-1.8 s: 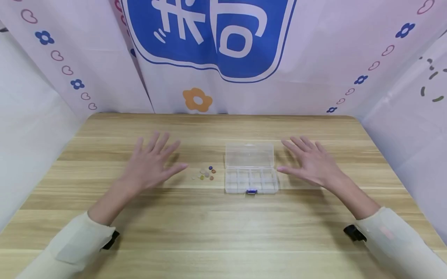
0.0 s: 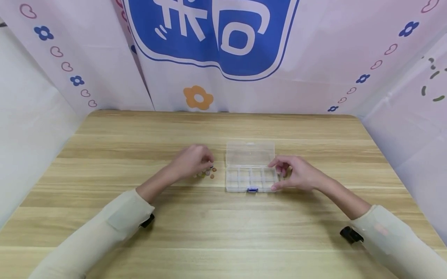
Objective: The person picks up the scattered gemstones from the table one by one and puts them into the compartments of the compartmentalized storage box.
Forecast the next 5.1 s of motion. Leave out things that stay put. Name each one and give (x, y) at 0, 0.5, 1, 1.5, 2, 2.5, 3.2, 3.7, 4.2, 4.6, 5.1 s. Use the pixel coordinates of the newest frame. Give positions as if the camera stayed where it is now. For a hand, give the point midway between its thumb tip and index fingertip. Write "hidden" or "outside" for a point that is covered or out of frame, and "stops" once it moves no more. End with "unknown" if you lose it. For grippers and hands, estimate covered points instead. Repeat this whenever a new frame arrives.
blue gemstone: (212, 166) (213, 166) (213, 166) (214, 162) (222, 164) (228, 163) (238, 164) (246, 165) (251, 165) (257, 166) (260, 166)
left hand: (206, 164) (206, 167) (206, 166) (208, 163) (217, 165) (224, 165) (233, 166) (242, 166) (245, 166) (250, 167) (254, 167)

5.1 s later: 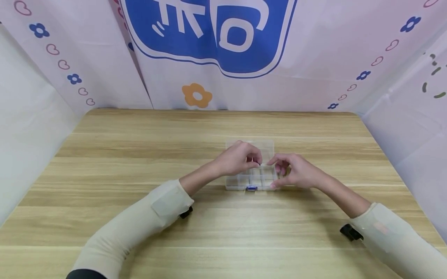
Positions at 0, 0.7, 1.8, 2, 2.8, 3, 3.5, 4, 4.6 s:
blue gemstone: (259, 164) (264, 165) (267, 167) (267, 167) (267, 168) (265, 172) stops
left hand: (253, 165) (257, 167) (261, 169) (261, 169) (262, 169) (263, 169) (259, 168) (245, 170) (222, 167)

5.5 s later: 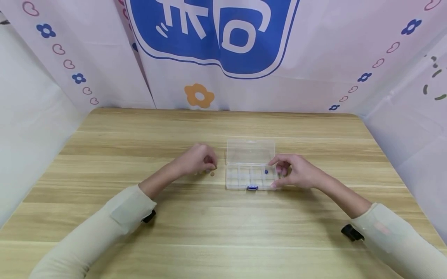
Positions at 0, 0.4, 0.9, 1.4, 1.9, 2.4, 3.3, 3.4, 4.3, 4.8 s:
amber gemstone: (215, 167) (216, 167) (215, 167) (215, 166) (219, 162) (224, 162) (228, 161) (229, 161) (242, 162) (245, 162)
left hand: (209, 168) (210, 169) (209, 168) (210, 166) (213, 163) (217, 162) (221, 161) (222, 161) (236, 164) (238, 164)

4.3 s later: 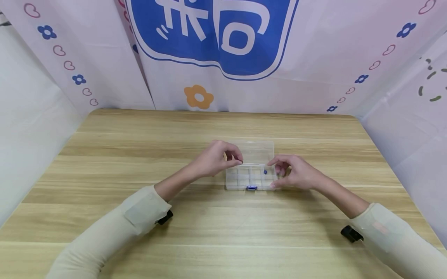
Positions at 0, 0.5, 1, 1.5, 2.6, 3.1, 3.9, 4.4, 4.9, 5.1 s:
amber gemstone: (242, 162) (245, 162) (245, 162) (251, 166) (265, 173) (266, 173) (270, 176) (269, 184) stops
left hand: (235, 164) (238, 164) (238, 164) (245, 167) (258, 174) (260, 174) (265, 176) (258, 176) (246, 174) (240, 172)

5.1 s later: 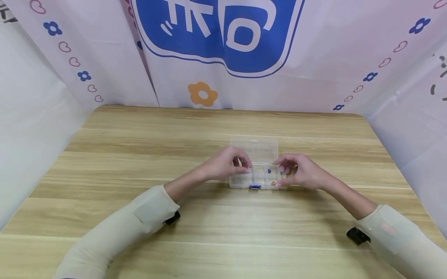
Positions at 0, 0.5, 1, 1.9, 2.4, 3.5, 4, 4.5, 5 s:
peach gemstone: hidden (215, 173) (215, 173) (216, 172) (217, 173) (221, 170) (225, 168) (231, 166) (236, 165)
left hand: (243, 170) (226, 165) (209, 163) (210, 172) (212, 173) (216, 170) (220, 168) (225, 166) (229, 166)

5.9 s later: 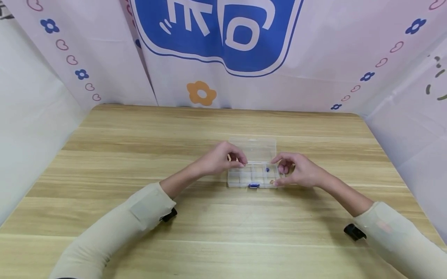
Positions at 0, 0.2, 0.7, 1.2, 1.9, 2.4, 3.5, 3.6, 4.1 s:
peach gemstone: (244, 165) (246, 166) (251, 164) (256, 164) (259, 163) (260, 163) (258, 169) stops
left hand: (239, 166) (240, 167) (245, 165) (250, 165) (253, 164) (253, 165) (241, 162) (238, 163) (221, 161)

